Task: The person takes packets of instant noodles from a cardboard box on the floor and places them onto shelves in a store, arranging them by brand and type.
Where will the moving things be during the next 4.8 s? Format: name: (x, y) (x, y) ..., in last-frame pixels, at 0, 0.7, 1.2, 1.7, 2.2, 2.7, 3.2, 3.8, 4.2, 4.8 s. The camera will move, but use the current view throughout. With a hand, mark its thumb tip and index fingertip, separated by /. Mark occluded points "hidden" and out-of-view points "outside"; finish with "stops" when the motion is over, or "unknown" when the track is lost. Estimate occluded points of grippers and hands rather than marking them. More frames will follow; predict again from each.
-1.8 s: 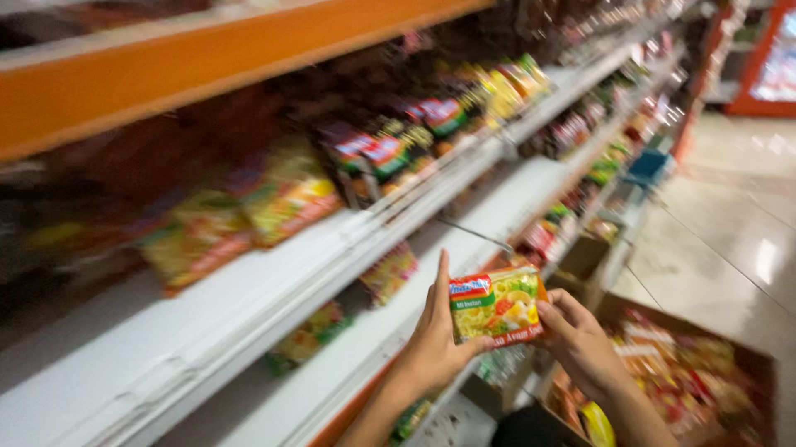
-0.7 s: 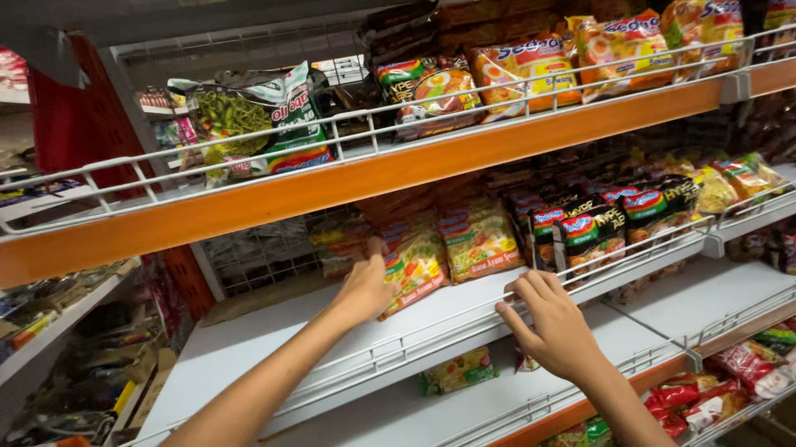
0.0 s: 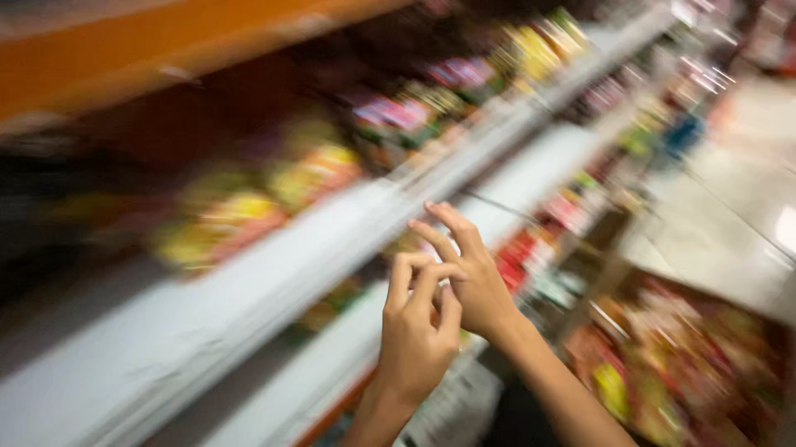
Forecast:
yellow-orange Indomie noodle packet: hidden (709, 388) (710, 390) (696, 384) (610, 336) (414, 250) (291, 157) (322, 184) (263, 217) (263, 217)
left hand: (451, 292)/(459, 277) (630, 356)/(630, 346) (628, 357)/(629, 350) (618, 362)/(615, 352) (629, 368)/(586, 316) (398, 310)/(363, 251) (256, 196)/(242, 133) (296, 182)/(273, 142) (499, 286)/(503, 263) (620, 381)/(622, 378)
right hand: (429, 275)/(419, 232) (676, 430)/(691, 396) (674, 399)/(689, 391) (715, 396)/(736, 381) (637, 365)/(650, 330) (426, 302)/(454, 220) (353, 258)/(343, 210) (358, 265)/(345, 215) (500, 324)/(496, 289) (658, 442)/(685, 437)

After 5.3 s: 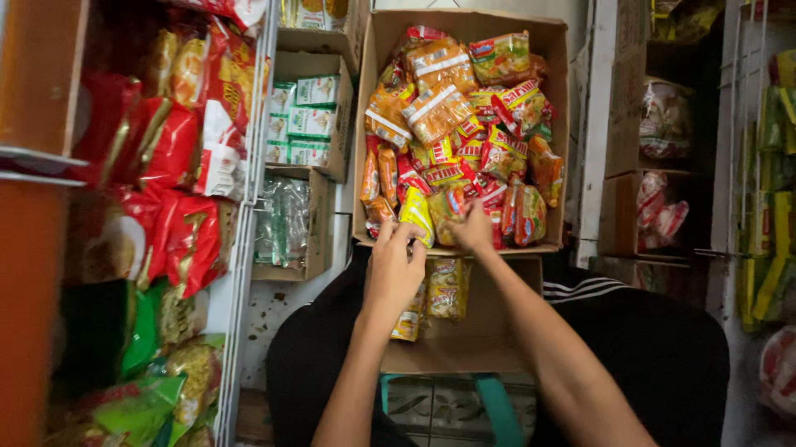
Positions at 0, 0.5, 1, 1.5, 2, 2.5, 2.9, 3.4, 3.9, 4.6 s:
yellow-orange Indomie noodle packet: (448, 214) (434, 271) hidden hidden hidden hidden hidden hidden hidden hidden
yellow-orange Indomie noodle packet: (530, 214) (530, 214) (530, 214) (530, 214) (530, 214) (530, 214) (530, 214) (515, 211) (519, 207) (520, 166)
yellow-orange Indomie noodle packet: (510, 211) (510, 211) (510, 211) (510, 211) (510, 211) (510, 211) (510, 211) (510, 211) (507, 203) (509, 156)
left hand: (419, 243)/(418, 237) (421, 267)/(373, 194) unknown
right hand: (444, 221)/(468, 209) (456, 252)/(440, 227) unknown

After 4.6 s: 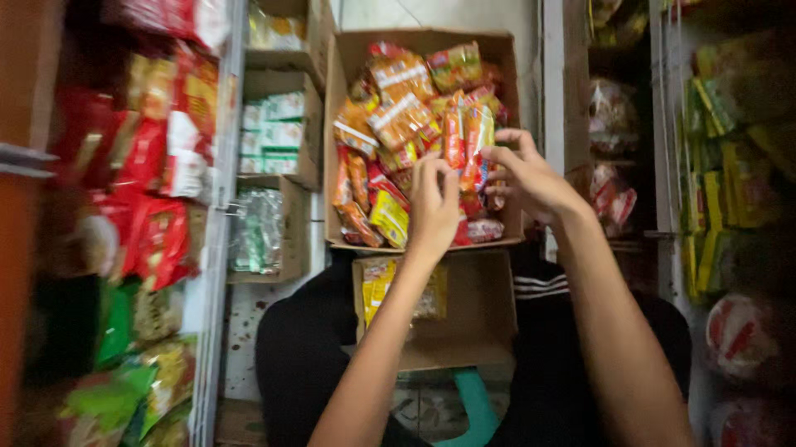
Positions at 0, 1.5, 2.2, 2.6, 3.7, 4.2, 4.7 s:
yellow-orange Indomie noodle packet: (478, 147) (65, 343) hidden hidden hidden hidden hidden
yellow-orange Indomie noodle packet: (454, 132) outside hidden hidden hidden hidden hidden
right hand: (490, 155)/(498, 137) (117, 321)/(92, 271) unknown

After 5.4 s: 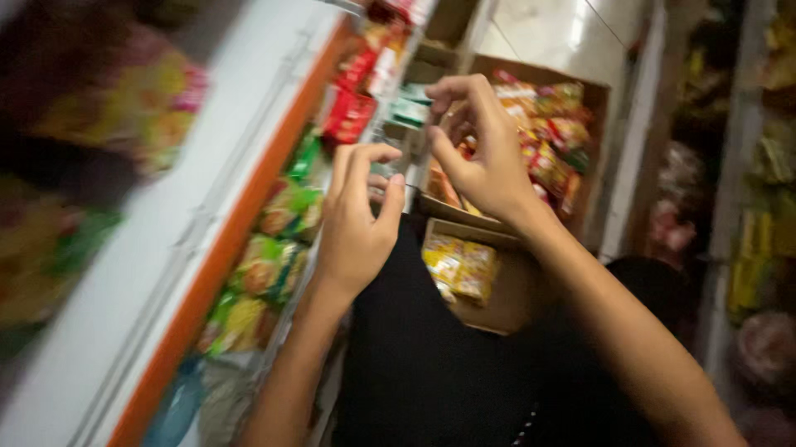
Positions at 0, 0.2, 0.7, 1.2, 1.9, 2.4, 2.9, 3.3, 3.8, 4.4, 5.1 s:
strip of yellow Masako seasoning sachets: (440, 264) (440, 264) (440, 264) (460, 262) (498, 256) (515, 223) (543, 175) (606, 192) (555, 169) (557, 161) (544, 151)
left hand: (397, 181)/(392, 157) (464, 177)/(467, 167) (470, 201)/(462, 196) (475, 185)/(466, 181) (489, 230)/(490, 228) (518, 216)/(512, 202) (544, 172)/(544, 158) (528, 248)/(534, 227) (549, 242)/(552, 239) (562, 112)/(573, 104) (552, 121)/(559, 104)
right hand: (435, 133)/(436, 95) (495, 166)/(498, 147) (460, 254)/(471, 249) (459, 243)/(461, 242) (514, 249)/(512, 240) (562, 215)/(530, 221) (570, 221)/(580, 219) (698, 155)/(672, 159) (666, 47)/(654, 55) (601, 179)/(595, 155) (586, 157)/(586, 128)

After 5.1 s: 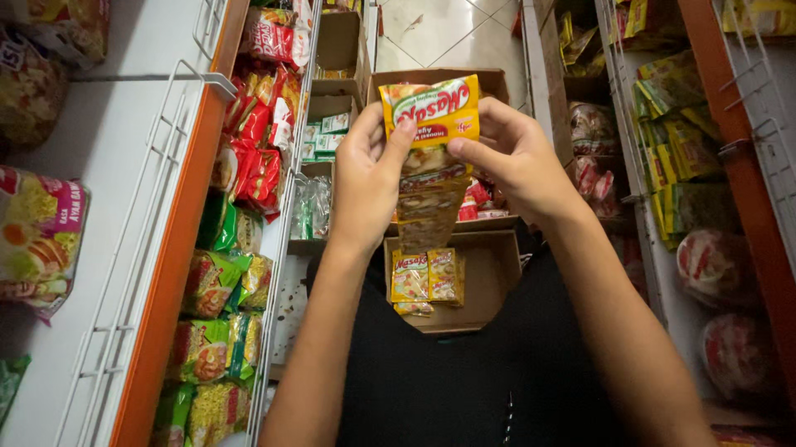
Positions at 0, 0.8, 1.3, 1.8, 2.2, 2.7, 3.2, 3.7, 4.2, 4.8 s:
strip of yellow Masako seasoning sachets: (430, 147) (434, 157) (443, 167) (445, 173) (461, 184) (467, 191) (443, 140) (428, 187) (459, 200) (397, 185)
left hand: (410, 120)/(416, 102) (423, 135)/(425, 118) (429, 139)/(427, 140) (433, 160)/(438, 167) (453, 187)/(447, 163) (466, 202)/(450, 164) (447, 153)/(436, 130) (393, 162)/(381, 131) (437, 238)/(446, 213) (382, 188)/(388, 176)
right hand: (453, 145)/(448, 118) (460, 134)/(464, 124) (448, 162)/(458, 134) (462, 180)/(469, 157) (475, 179)/(485, 161) (484, 165)/(483, 162) (451, 189)/(460, 149) (481, 231)/(470, 205) (477, 183)/(478, 177) (434, 254)/(434, 224)

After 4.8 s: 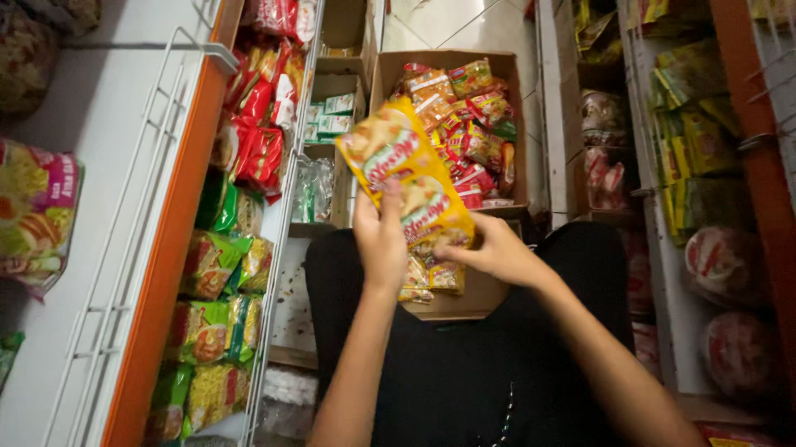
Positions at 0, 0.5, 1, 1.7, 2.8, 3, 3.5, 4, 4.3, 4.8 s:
strip of yellow Masako seasoning sachets: (404, 180) (418, 215) (441, 226) (432, 250) (699, 192) outside hidden hidden hidden hidden
left hand: (389, 183)/(396, 170) (374, 187)/(366, 173) (402, 232)/(436, 214) (396, 225)/(393, 216) (644, 235)/(681, 108) outside unknown
right hand: (440, 251)/(440, 220) (496, 243)/(496, 224) (493, 207)/(480, 187) (459, 274)/(460, 248) (743, 230)/outside outside unknown

